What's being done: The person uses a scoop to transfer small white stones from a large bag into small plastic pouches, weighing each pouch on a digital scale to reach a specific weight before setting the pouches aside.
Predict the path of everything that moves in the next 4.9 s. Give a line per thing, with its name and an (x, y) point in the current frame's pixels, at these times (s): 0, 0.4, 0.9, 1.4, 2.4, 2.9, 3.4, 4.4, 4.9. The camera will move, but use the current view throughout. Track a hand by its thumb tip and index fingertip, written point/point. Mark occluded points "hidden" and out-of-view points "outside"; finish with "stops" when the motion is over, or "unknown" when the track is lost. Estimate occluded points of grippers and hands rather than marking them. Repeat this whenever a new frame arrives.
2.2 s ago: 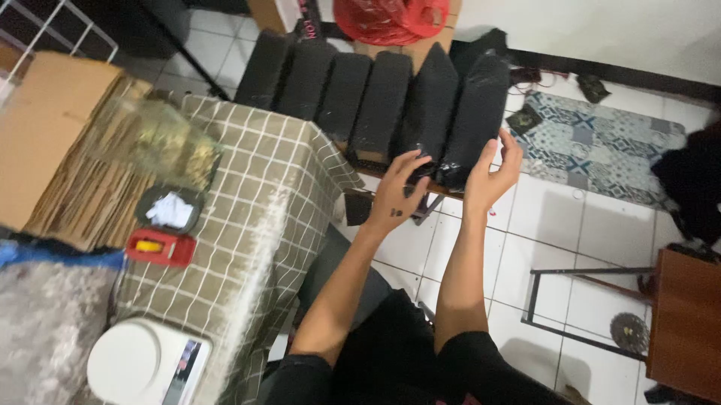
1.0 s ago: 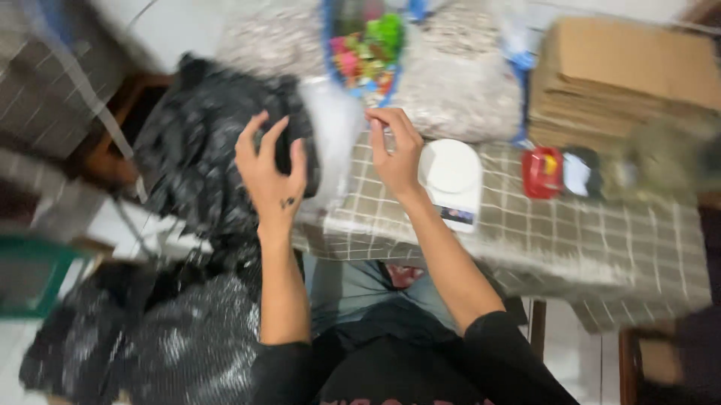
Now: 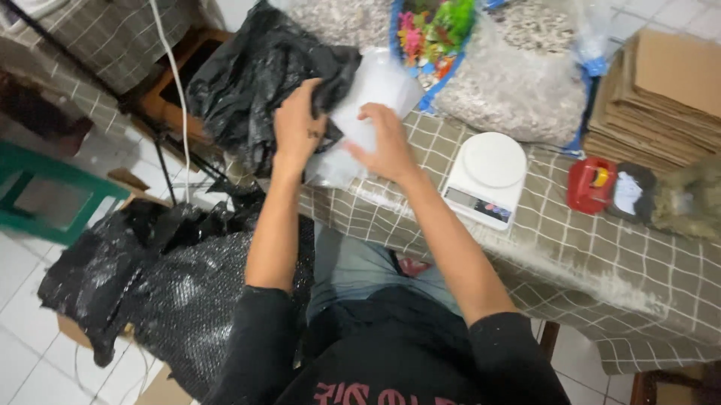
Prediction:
small clear plastic pouch: hidden (367, 110) (391, 106) (561, 74) (540, 84) (542, 90) (528, 91) (530, 96) (534, 86)
left hand: (319, 116)/(321, 80) (285, 85)/(300, 44) (303, 89)/(308, 67) (506, 119)/(510, 97) (509, 118)/(520, 96) (515, 129)/(531, 110) (511, 97)/(521, 99) (500, 105)/(508, 96) (507, 112)/(511, 106)
right hand: (344, 142)/(357, 116) (367, 121)/(360, 112) (423, 102)/(414, 104) (565, 118)/(567, 101) (555, 117)/(553, 111) (555, 119)/(552, 118) (535, 117)/(538, 109) (508, 123)/(512, 128) (541, 117)/(541, 111)

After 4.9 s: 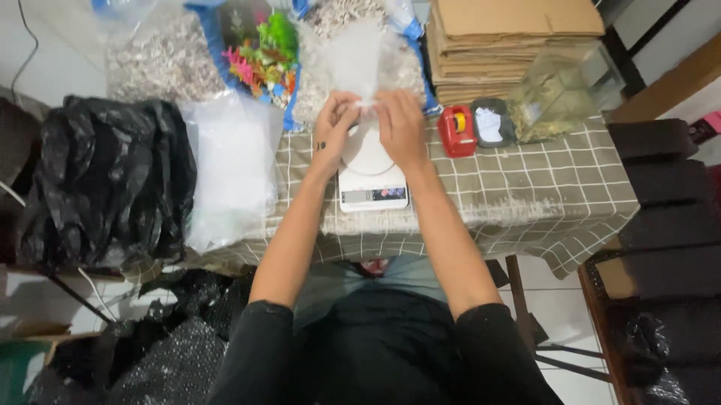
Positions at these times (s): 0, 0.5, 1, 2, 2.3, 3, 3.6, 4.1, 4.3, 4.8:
small clear plastic pouch: (360, 77) (357, 79) (375, 99) (377, 102) (364, 107) (372, 109) (366, 101) (360, 105) (362, 112) (363, 117)
left hand: (355, 107)/(356, 99) (358, 104)/(362, 95) (359, 106)/(363, 96) (365, 115)/(362, 94) (351, 111)/(350, 94) (359, 124)/(365, 125) (358, 117)/(360, 124) (349, 107)/(339, 94) (350, 110)/(348, 88) (352, 105)/(343, 89)
right hand: (375, 103)/(374, 97) (368, 110)/(374, 104) (391, 97)/(396, 88) (388, 97)/(393, 92) (366, 112)/(372, 96) (375, 107)/(377, 105) (370, 122)/(379, 107) (374, 108)/(387, 89) (380, 104)/(394, 86) (375, 106)/(377, 96)

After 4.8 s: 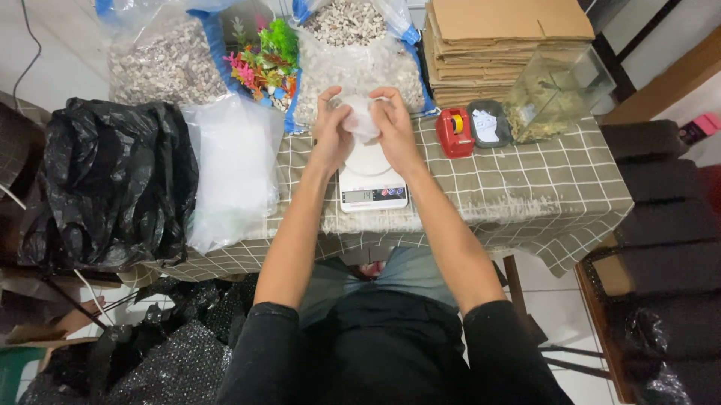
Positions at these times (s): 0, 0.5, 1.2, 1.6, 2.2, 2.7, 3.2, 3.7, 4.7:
small clear plastic pouch: (359, 116) (369, 115) (373, 114) (361, 114) (364, 120) (361, 101) outside (341, 25) outside
left hand: (348, 105)/(339, 89) (361, 110)/(347, 82) (373, 126)/(370, 101) (349, 115)/(343, 98) (355, 116)/(349, 91) (355, 97)/(358, 96) outside (325, 18)/(333, 20) (292, 6)/outside
right hand: (371, 104)/(374, 95) (389, 95)/(391, 89) (388, 117)/(386, 101) (370, 122)/(370, 112) (375, 109)/(387, 107) (375, 92)/(368, 97) (338, 0)/outside (339, 42)/(335, 29) outside

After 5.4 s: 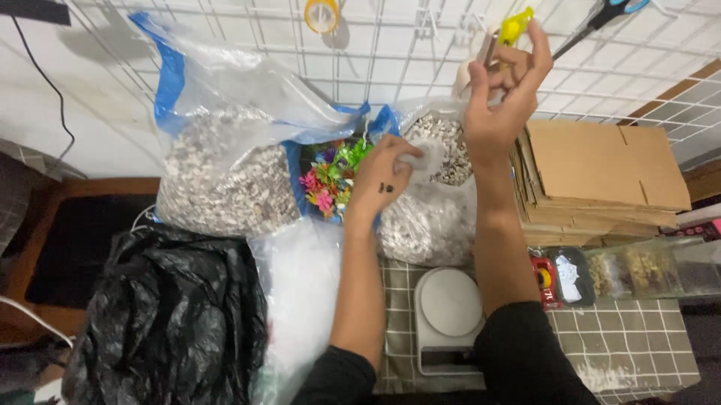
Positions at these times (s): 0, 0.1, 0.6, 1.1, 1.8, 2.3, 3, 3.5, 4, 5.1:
small clear plastic pouch: (424, 161) (420, 154) (415, 140) (430, 149) (447, 142) (457, 154) (436, 149) (436, 157) (417, 159) (420, 168)
pale pink plastic scoop: (475, 65) (486, 67) (508, 144) (462, 143) (474, 131) (480, 124) (496, 142) (467, 137) (482, 118) (488, 144)
left hand: (404, 164)/(420, 159) (395, 163)/(418, 152) (402, 157)/(420, 131) (436, 154)/(425, 140) (437, 140)/(444, 136) (452, 151)/(456, 148) (431, 139)/(423, 151) (423, 156)/(434, 148) (408, 156)/(413, 145) (412, 171)/(419, 178)
right hand: (477, 58)/(532, 27) (494, 62)/(562, 30) (525, 128)/(547, 137) (489, 114)/(500, 124) (518, 108)/(520, 113) (520, 105)/(516, 107) (522, 106)/(530, 115) (506, 106)/(503, 118) (523, 101)/(527, 94) (510, 124)/(525, 130)

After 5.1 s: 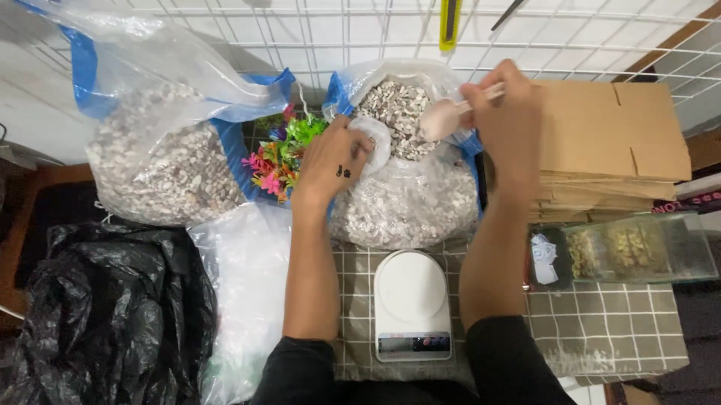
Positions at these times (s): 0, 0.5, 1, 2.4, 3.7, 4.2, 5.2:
small clear plastic pouch: (370, 144) (373, 126) (384, 123) (380, 122) (382, 121) (378, 123) (374, 125)
pale pink plastic scoop: (454, 113) (425, 100) (471, 78) (429, 111) (458, 89) (455, 104) (427, 118)
left hand: (359, 149)/(370, 156) (364, 138)/(379, 123) (381, 112)/(381, 119) (360, 116)/(378, 111) (364, 121)/(379, 102) (360, 124)/(374, 109) (356, 125)/(371, 109)
right hand: (466, 89)/(482, 96) (451, 71)/(453, 83) (518, 52)/(517, 54) (447, 73)/(449, 88) (472, 60)/(475, 73) (470, 62)/(477, 81) (441, 91)/(443, 103)

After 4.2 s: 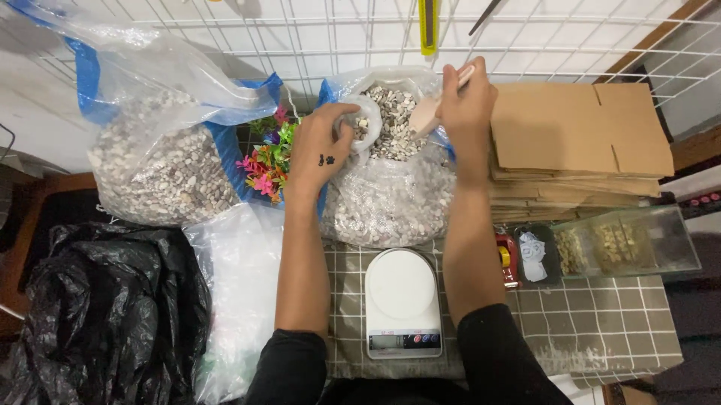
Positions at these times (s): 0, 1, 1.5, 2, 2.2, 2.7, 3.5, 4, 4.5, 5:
small clear plastic pouch: (362, 124) (358, 127) (365, 127) (355, 135) (353, 132) (355, 131) (352, 130) (359, 120) (382, 130) (382, 130)
pale pink plastic scoop: (435, 106) (407, 118) (418, 126) (388, 131) (390, 128) (434, 128) (407, 124) (411, 126) (443, 115) (408, 110)
left hand: (344, 125)/(358, 111) (341, 126)/(355, 111) (343, 126)/(366, 108) (335, 125)/(358, 121) (335, 126)/(356, 118) (341, 123)/(358, 109) (343, 138)/(356, 118) (346, 124)/(364, 94) (368, 128)/(387, 101) (372, 127)/(389, 102)
right hand: (447, 65)/(455, 83) (419, 92)/(422, 104) (431, 128)/(436, 119) (394, 126)/(398, 123) (400, 124)/(400, 121) (445, 136)/(449, 128) (415, 124)/(421, 121) (427, 130)/(430, 123) (453, 125)/(451, 117) (399, 114)/(416, 96)

